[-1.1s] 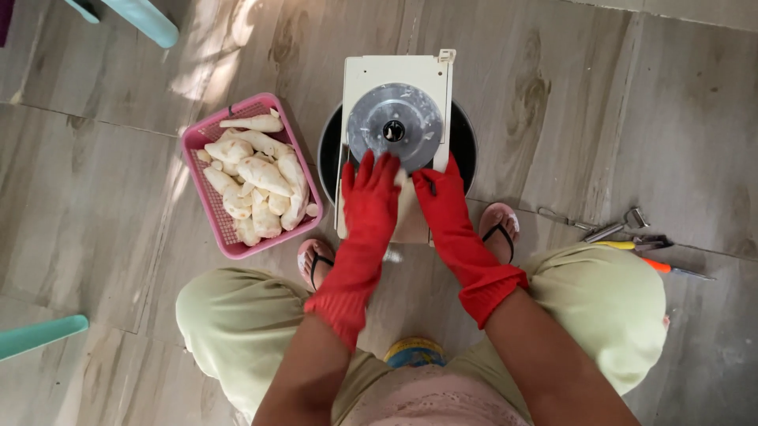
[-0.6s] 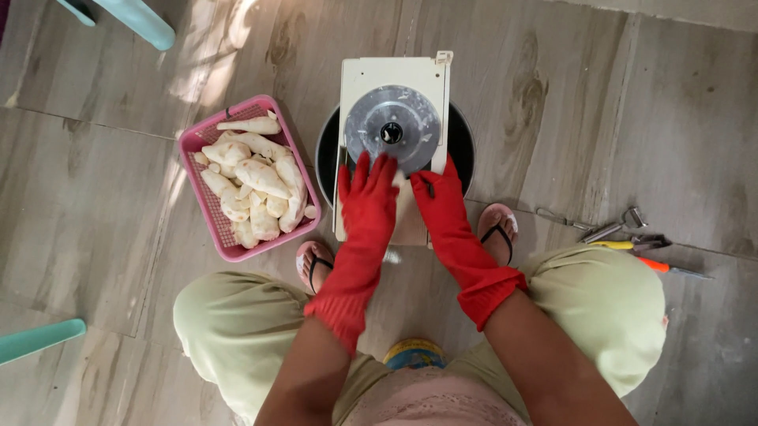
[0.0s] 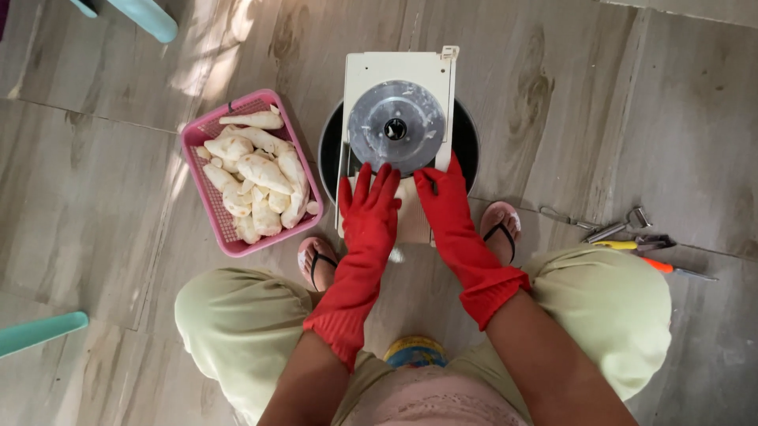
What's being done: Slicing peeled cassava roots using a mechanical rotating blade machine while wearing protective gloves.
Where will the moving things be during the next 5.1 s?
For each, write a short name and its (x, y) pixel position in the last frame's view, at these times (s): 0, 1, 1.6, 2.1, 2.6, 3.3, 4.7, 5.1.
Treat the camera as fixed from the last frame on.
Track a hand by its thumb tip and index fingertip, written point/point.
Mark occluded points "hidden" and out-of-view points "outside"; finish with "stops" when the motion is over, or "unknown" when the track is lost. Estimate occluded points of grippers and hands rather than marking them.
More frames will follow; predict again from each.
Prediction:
left hand: (400, 194)/(398, 169) (409, 147)/(401, 119) (407, 145)/(400, 113) (399, 129)/(395, 97) (408, 131)/(401, 99) (406, 165)/(396, 133) (405, 149)/(389, 120) (408, 136)/(391, 108)

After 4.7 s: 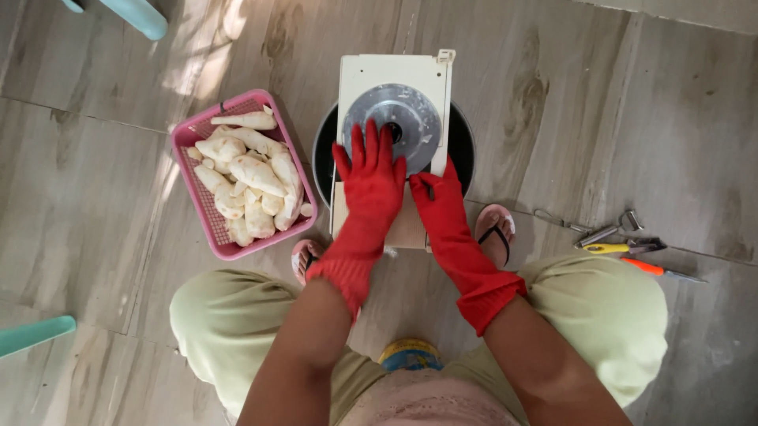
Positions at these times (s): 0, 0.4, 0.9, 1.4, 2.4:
left hand: (403, 152)/(387, 123) (405, 138)/(389, 111) (403, 138)/(389, 112) (403, 139)/(386, 110) (402, 132)/(383, 106)

